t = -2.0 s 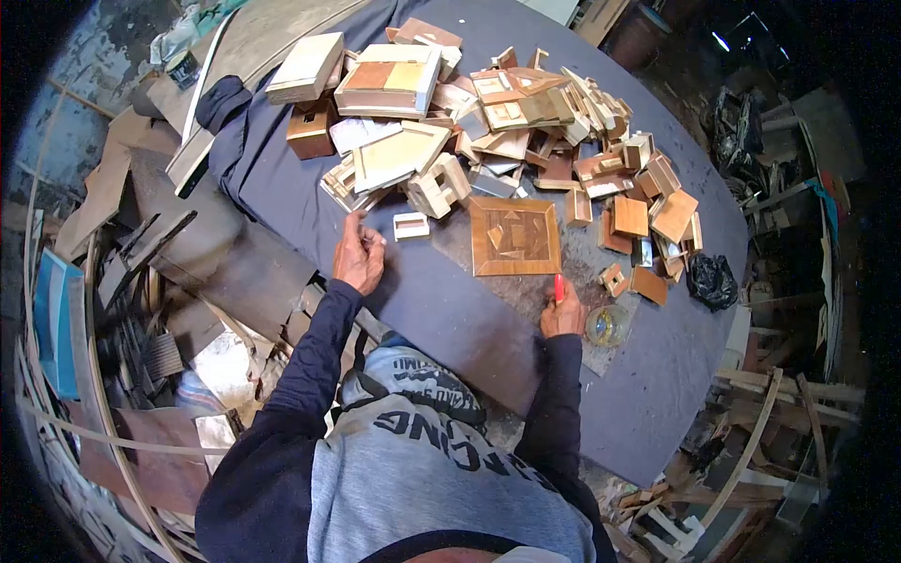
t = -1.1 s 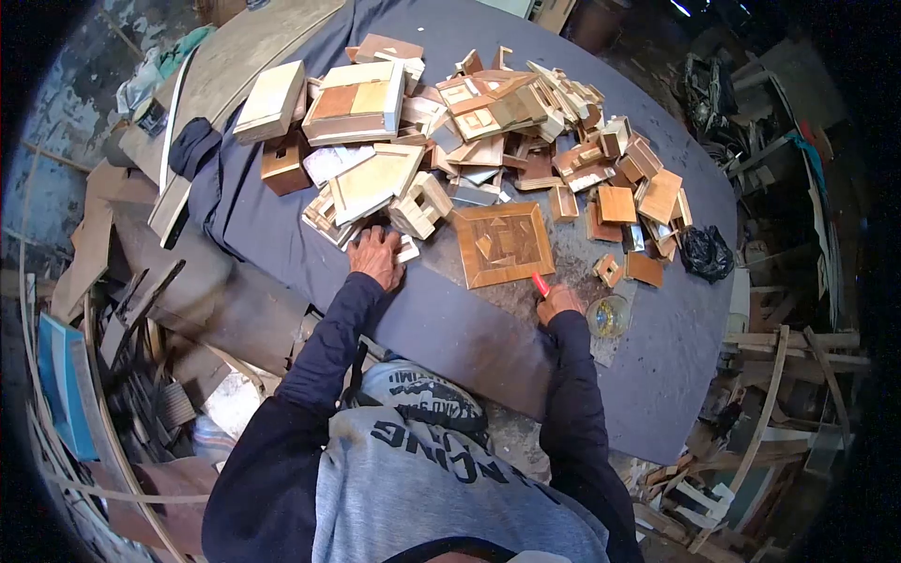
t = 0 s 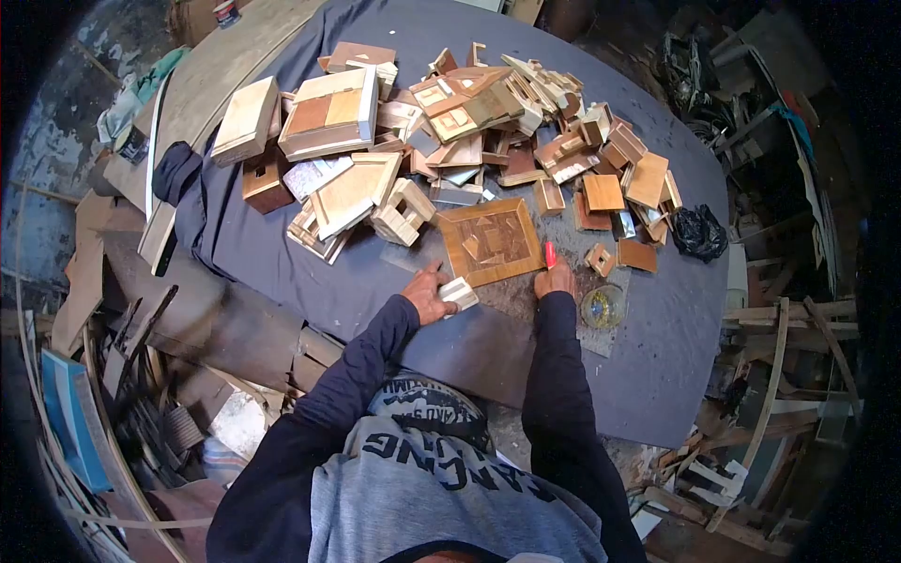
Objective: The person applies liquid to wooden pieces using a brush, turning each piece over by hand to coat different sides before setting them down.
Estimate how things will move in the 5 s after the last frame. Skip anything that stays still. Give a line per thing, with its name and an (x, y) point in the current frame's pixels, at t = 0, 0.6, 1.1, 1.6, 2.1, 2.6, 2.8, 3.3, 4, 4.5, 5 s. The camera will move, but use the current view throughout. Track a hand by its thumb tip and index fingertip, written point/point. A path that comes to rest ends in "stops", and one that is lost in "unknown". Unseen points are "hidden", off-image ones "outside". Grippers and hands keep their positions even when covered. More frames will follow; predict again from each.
paintbrush with red-tipped handle: (550, 259) (578, 271) (585, 257) (533, 176) (482, 146) (476, 166) (484, 183) (513, 152) (445, 147) (442, 127) (452, 138)
small pale wooden open box: (458, 294) (459, 293) (428, 296) (422, 308) (419, 302) (431, 300) (437, 302) (438, 297) (437, 293) (442, 295) (451, 298)
brown inlaid wooden panel: (491, 241) (503, 243) (521, 164) (477, 102) (441, 96) (440, 113) (441, 115) (509, 65) (433, 84) (418, 108) (422, 113)
left hand: (458, 310)/(453, 289) (454, 309)/(459, 286) (430, 318)/(431, 286) (424, 329)/(420, 293) (422, 321)/(420, 287) (429, 318)/(427, 287) (434, 317)/(434, 287) (433, 314)/(433, 283) (434, 310)/(432, 279) (438, 311)/(438, 283) (446, 313)/(446, 282)
right hand: (544, 272)/(552, 259) (552, 263)/(555, 268) (589, 205)/(585, 210) (525, 119)/(524, 129) (462, 111)/(475, 123) (446, 150)/(449, 164) (457, 147)/(460, 158) (504, 108)/(512, 116) (429, 108)/(440, 117) (418, 131)/(430, 134) (430, 145)/(440, 148)

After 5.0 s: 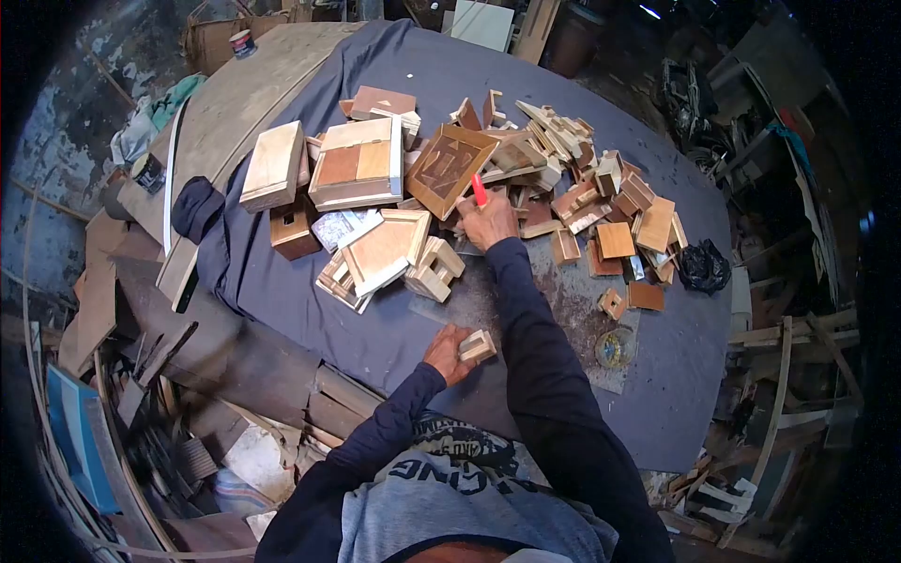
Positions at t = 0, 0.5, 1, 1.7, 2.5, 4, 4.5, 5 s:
paintbrush with red-tipped handle: (480, 197) (559, 181) (541, 208) (537, 238) (538, 236) (594, 309) (617, 340) (616, 344)
small pale wooden open box: (477, 348) (475, 348) (480, 349) (481, 343) (478, 338) (512, 332) (539, 321) (532, 321)
left hand: (472, 362)/(472, 332) (470, 365)/(472, 334) (477, 365)/(478, 337) (476, 357)/(477, 330) (479, 351)/(475, 327) (511, 347)/(510, 320) (537, 336)/(537, 311) (526, 338)/(516, 300)
right hand: (460, 205)/(468, 206) (535, 161)/(540, 184) (535, 167)/(538, 176) (546, 192)/(549, 197) (547, 192)/(546, 197) (639, 293)/(607, 294) (645, 333)/(633, 333) (647, 341)/(629, 339)

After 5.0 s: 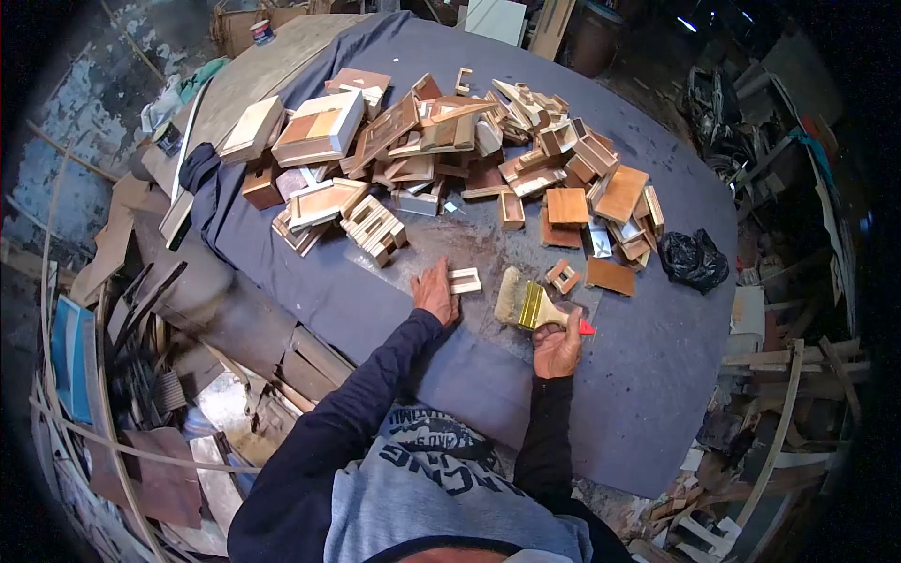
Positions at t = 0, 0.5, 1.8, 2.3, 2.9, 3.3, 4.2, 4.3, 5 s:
paintbrush with red-tipped handle: (542, 310) (534, 308) (479, 294) (506, 301) (596, 340) (591, 332) (581, 321) (580, 319) (588, 329)
left hand: (453, 297)/(442, 255) (454, 302)/(439, 256) (447, 301)/(432, 255) (448, 301)/(433, 255) (453, 311)/(440, 264) (524, 348)/(529, 296) (539, 344)/(539, 291) stops
right hand: (581, 310)/(560, 306) (550, 308)/(548, 297) (476, 298)/(484, 289) (496, 300)/(508, 297) (604, 331)/(607, 335) (594, 323)/(600, 326) (578, 314)/(588, 324) (577, 312)/(587, 322) (590, 324)/(592, 323)

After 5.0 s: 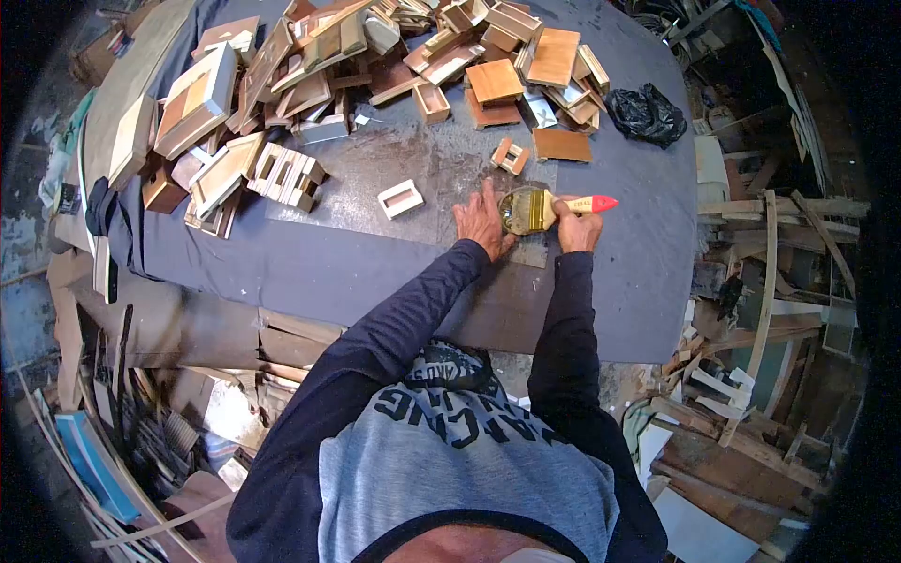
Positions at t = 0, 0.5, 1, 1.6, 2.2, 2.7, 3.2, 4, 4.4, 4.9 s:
paintbrush with red-tipped handle: (556, 208) (559, 220) (582, 235) (573, 238) (516, 233) (507, 239) (502, 244) (490, 242) (488, 234) (479, 234)
small pale wooden open box: (400, 198) (400, 198) (400, 198) (400, 194) (409, 193) (410, 208) (409, 213) stops
left hand: (511, 236)/(486, 180) (513, 236)/(485, 179) (512, 238)/(488, 180) (431, 237)/(409, 191) (405, 220)/(388, 176) (405, 232)/(402, 196) (389, 236)/(400, 195) (394, 241)/(390, 204) stops
right hand: (556, 202)/(559, 200) (563, 216)/(568, 213) (604, 239)/(605, 234) (601, 239)/(589, 228) (543, 228)/(531, 213) (530, 234)/(527, 223) (524, 238)/(520, 227) (505, 231)/(506, 225) (493, 224)/(500, 216) (479, 226)/(486, 219)

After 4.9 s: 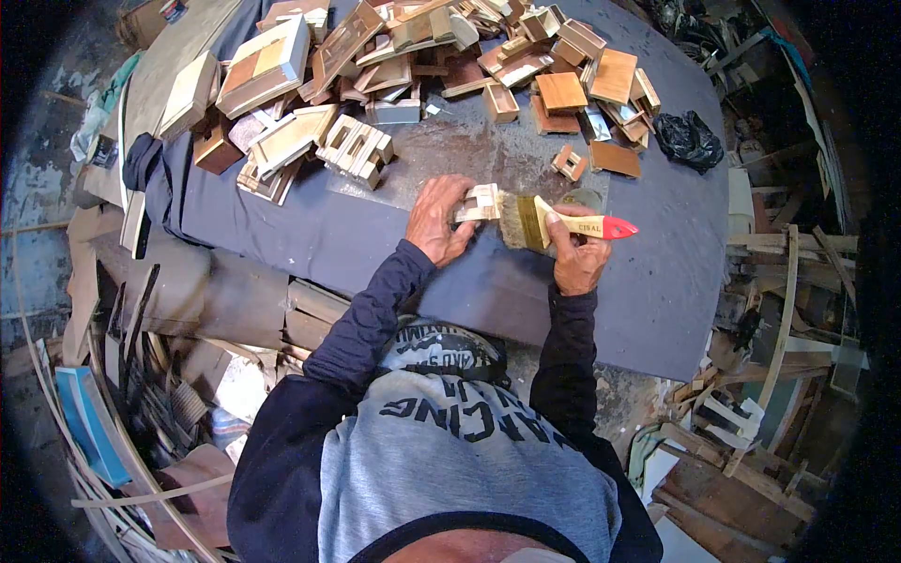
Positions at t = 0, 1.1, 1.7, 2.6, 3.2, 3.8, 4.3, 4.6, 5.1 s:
paintbrush with red-tipped handle: (555, 224) (545, 220) (540, 209) (549, 209) (548, 218) (525, 206) (518, 208) (529, 197) (529, 194)
left hand: (468, 221)/(471, 187) (462, 218)/(464, 184) (470, 224)/(453, 165) (470, 216)/(462, 161) (482, 216)/(465, 158) (465, 218)/(441, 168) (477, 224)/(452, 174) (479, 224)/(451, 175) (470, 219)/(446, 168)
right hand: (556, 216)/(561, 210) (538, 218)/(543, 210) (530, 211)/(536, 204) (541, 209)/(547, 199) (545, 209)/(550, 206) (520, 199)/(526, 196) (509, 202)/(517, 199) (522, 190)/(530, 192) (523, 195)/(528, 186)

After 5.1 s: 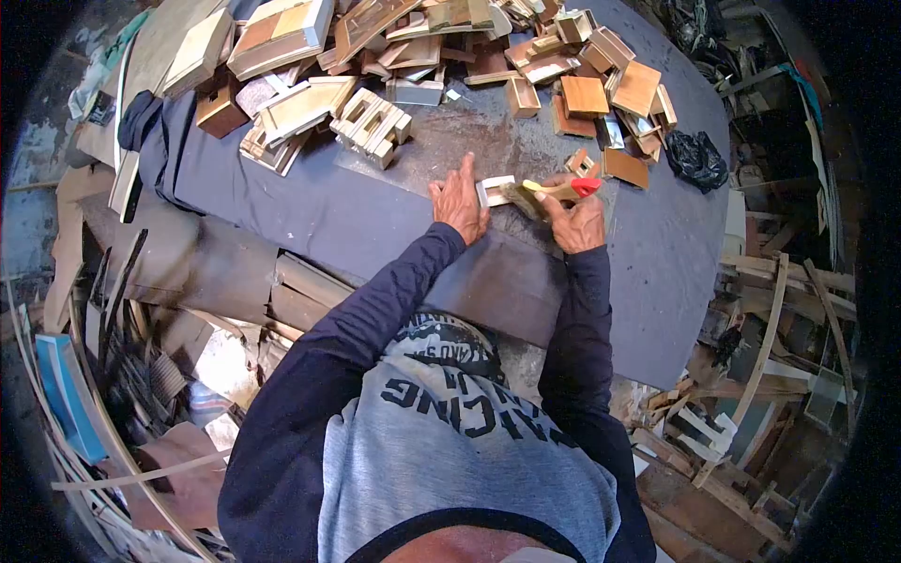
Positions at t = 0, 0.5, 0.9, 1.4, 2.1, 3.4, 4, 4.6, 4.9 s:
paintbrush with red-tipped handle: (549, 194) (518, 192) (510, 190) (535, 188) (547, 181) (522, 175) (543, 169) (532, 162) (526, 161)
right hand: (543, 194)/(549, 186) (526, 197)/(526, 187) (514, 196)/(520, 185) (525, 183)/(534, 177) (559, 167)/(553, 182) (507, 169)/(518, 172) (531, 163)/(541, 163) (521, 161)/(537, 161) (519, 165)/(535, 154)

